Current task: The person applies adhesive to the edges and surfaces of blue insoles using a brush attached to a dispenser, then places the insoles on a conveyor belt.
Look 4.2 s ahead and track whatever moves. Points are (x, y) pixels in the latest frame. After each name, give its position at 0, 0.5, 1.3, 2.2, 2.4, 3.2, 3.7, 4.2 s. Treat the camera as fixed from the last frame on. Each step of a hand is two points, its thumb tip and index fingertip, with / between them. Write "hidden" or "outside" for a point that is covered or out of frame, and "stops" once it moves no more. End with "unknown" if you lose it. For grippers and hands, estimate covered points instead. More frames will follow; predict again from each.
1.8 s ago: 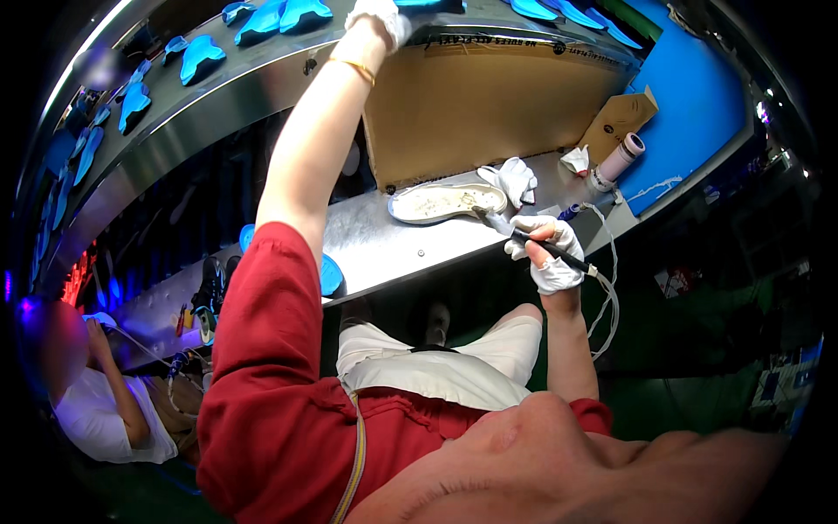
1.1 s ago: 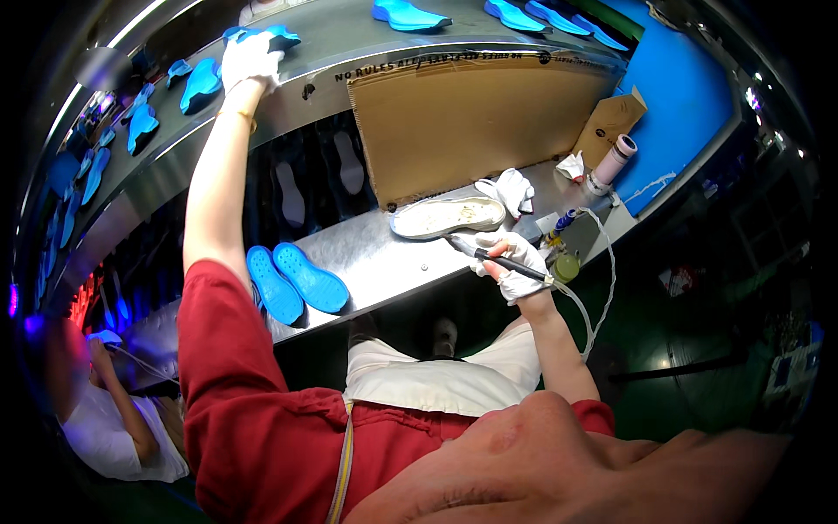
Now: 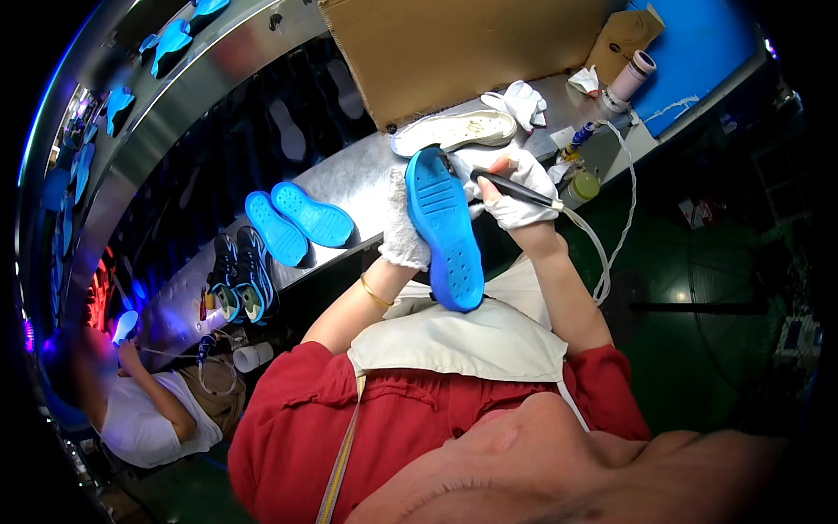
black adhesive brush with tube: (508, 186) (462, 229) (502, 227) (475, 221) (487, 193) (484, 191) (504, 185) (513, 180)
blue insole: (444, 228) (437, 216) (436, 190) (384, 132) (390, 130) (438, 157) (420, 142) (434, 191)
left hand: (382, 172)/(445, 159) (383, 166)/(435, 155) (385, 178)/(460, 174) (326, 153)/(408, 104) (337, 148)/(420, 104) (446, 119)/(450, 128) (408, 106)/(432, 124) (415, 180)/(448, 169)
right hand: (481, 180)/(491, 172) (446, 221)/(451, 206) (481, 224)/(486, 220) (455, 218)/(461, 212) (480, 199)/(484, 193) (470, 204)/(471, 202) (486, 196)/(490, 192) (496, 177)/(504, 169)

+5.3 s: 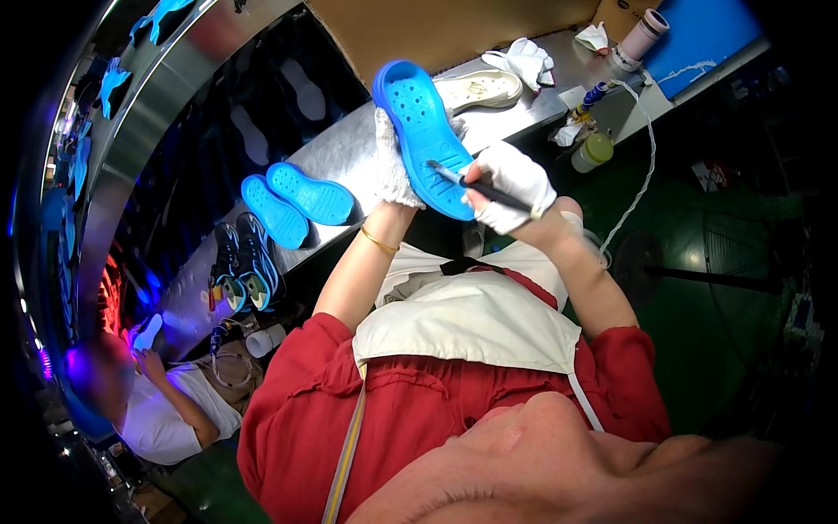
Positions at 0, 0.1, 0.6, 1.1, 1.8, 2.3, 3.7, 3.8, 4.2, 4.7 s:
black adhesive brush with tube: (484, 189) (479, 209) (492, 189) (486, 180) (492, 178) (505, 178) (481, 200) (488, 190) (487, 184) (530, 103)
blue insole: (426, 140) (422, 133) (427, 106) (422, 91) (445, 90) (474, 116) (444, 97) (444, 102) (441, 114) (460, 149)
left hand: (372, 112)/(427, 98) (368, 106)/(428, 94) (391, 112)/(443, 95) (355, 109)/(421, 79) (387, 80)/(457, 80) (430, 78)/(469, 94) (395, 90)/(452, 87) (400, 95)/(454, 90) (421, 117)/(459, 112) (424, 137)/(483, 144)
right hand: (474, 187)/(476, 175) (460, 210)/(464, 195) (467, 196)/(471, 184) (471, 184)/(473, 176) (472, 188)/(481, 177) (485, 200)/(488, 187) (459, 199)/(461, 191) (464, 191)/(468, 181) (465, 190)/(465, 181) (517, 105)/(527, 94)

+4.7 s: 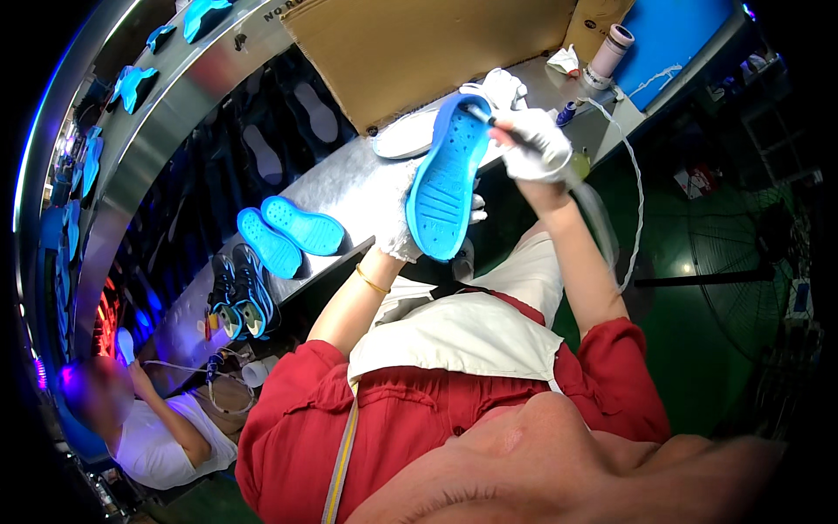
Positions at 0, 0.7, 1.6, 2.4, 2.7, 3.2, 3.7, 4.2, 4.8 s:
black adhesive brush with tube: (505, 128) (487, 211) (469, 146) (540, 121) (518, 144) (474, 161) (480, 168) (493, 196) (464, 193)
blue insole: (448, 177) (426, 160) (447, 199) outside outside outside hidden hidden hidden
blue insole: (206, 16) (206, 16) (206, 16) (206, 16) (206, 16) (212, 3) (151, 66) (406, 253) (422, 228)
left hand: (413, 167)/(468, 171) (386, 154)/(445, 149) (414, 186)/(466, 192) outside outside (213, 23)/(203, 24) (78, 100)/(106, 84) (351, 184)/(424, 184) (365, 188)/(415, 172)
right hand: (494, 132)/(501, 121) (479, 209)/(480, 203) (474, 141)/(467, 133) (572, 129)/(557, 117) (528, 149)/(528, 138) (467, 176)/(469, 156) (468, 175)/(473, 163) (470, 199)/(479, 190) (432, 202)/(439, 187)

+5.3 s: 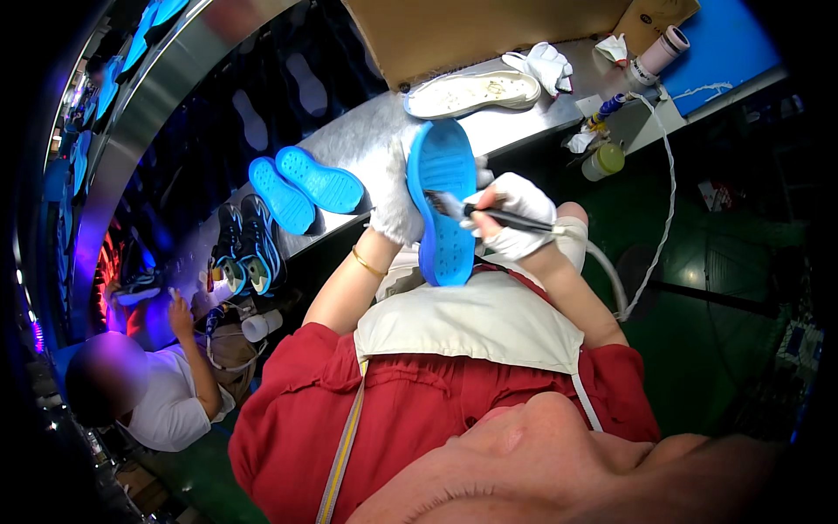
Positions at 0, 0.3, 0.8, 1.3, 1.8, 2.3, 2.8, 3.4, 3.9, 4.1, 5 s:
black adhesive brush with tube: (495, 215) (507, 213) (492, 200) (511, 166) (512, 177) (508, 171) (544, 141) (511, 160) (502, 193) (500, 201) (511, 180)
blue insole: (443, 202) (456, 184) (414, 112) (406, 96) (471, 114) (457, 128) (421, 71) (469, 178) (451, 151) (442, 141) (451, 85)
left hand: (390, 144)/(464, 144) (409, 157)/(476, 165) (368, 113)/(445, 84) (327, 116)/(445, 66) (434, 89)/(483, 94) (462, 82)/(471, 99) (363, 59)/(422, 61) (435, 140)/(476, 141) (403, 121)/(462, 115) (392, 112)/(450, 104) (389, 101)/(455, 76)
right hand: (475, 212)/(485, 207) (497, 209)/(502, 205) (481, 193)/(484, 189) (502, 176)/(503, 170) (495, 195)/(499, 186) (492, 182)/(496, 179) (524, 155)/(530, 148) (492, 158)/(503, 148) (483, 196)/(489, 181) (479, 202)/(487, 187) (492, 179)/(495, 173)

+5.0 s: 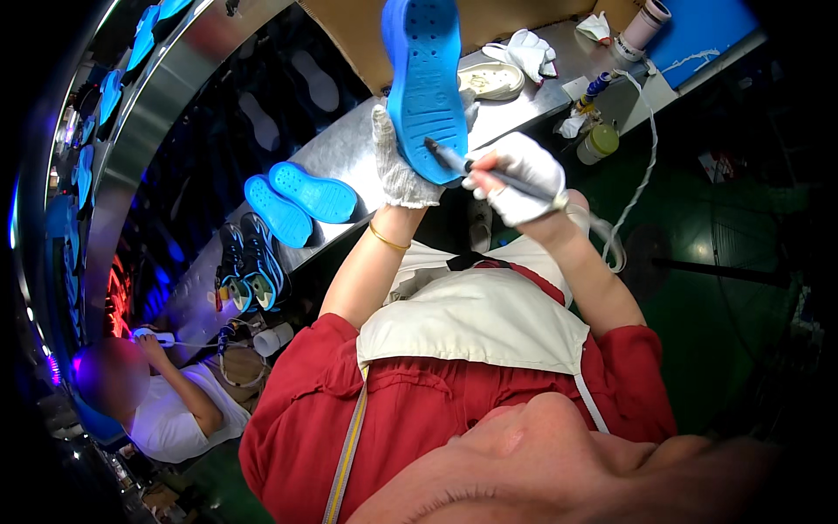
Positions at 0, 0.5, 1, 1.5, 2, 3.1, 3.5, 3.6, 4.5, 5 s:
black adhesive brush with tube: (495, 174) (498, 173) (479, 187) (494, 171) (511, 159) (543, 162) (566, 137) (570, 135) (534, 138) (540, 145)
blue insole: (426, 86) (427, 85) (438, 89) (464, 106) (476, 131) (415, 79) hidden outside outside outside
blue insole: hidden hidden hidden hidden hidden outside outside outside (142, 51) (141, 65)
left hand: (366, 110)/(430, 76) (361, 97)/(430, 72) (367, 85)/(444, 73) (411, 76)/(450, 87) (448, 91)/(468, 97) (346, 64)/(416, 52) outside unknown
right hand: (476, 176)/(478, 169) (472, 186)/(476, 178) (469, 189)/(470, 183) (479, 188)/(479, 181) (504, 177)/(502, 169) (520, 152)/(521, 153) (548, 143)/(560, 138) (555, 143)/(564, 137) (516, 142)/(520, 129) (522, 149)/(528, 136)

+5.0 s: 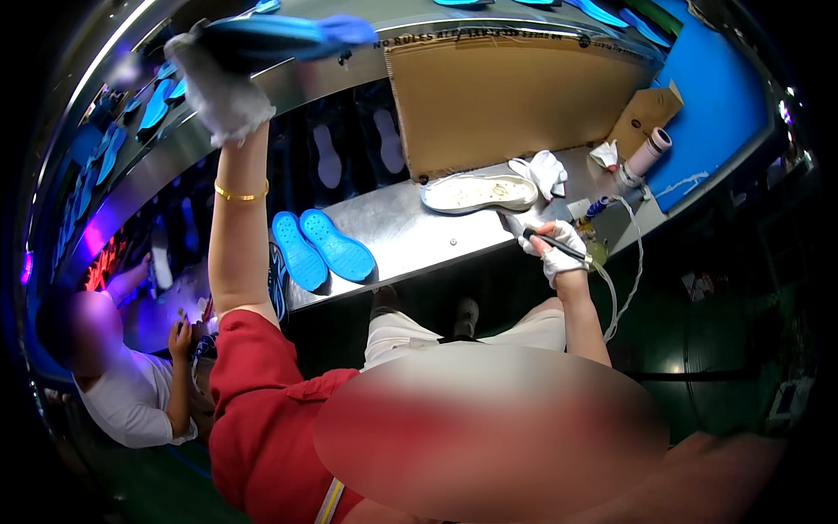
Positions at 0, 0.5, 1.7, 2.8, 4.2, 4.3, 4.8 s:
black adhesive brush with tube: (545, 238) (542, 252) (486, 283) (516, 250) (527, 252) (529, 239) (533, 243)
blue insole: (285, 39) (439, 286) (461, 268) (430, 190) (469, 218) (471, 218) (439, 231)
left hand: (182, 63)/(222, 30) (407, 222)/(468, 236) (424, 212)/(470, 214) (380, 190)/(462, 164) (480, 179)/(485, 194) (480, 176)/(486, 191) (418, 193)/(462, 211)
right hand: (530, 239)/(537, 230) (529, 250)/(538, 243) (475, 278)/(481, 270) (495, 256)/(496, 251) (507, 264)/(511, 261) (512, 253)/(515, 252) (518, 244)/(524, 237)

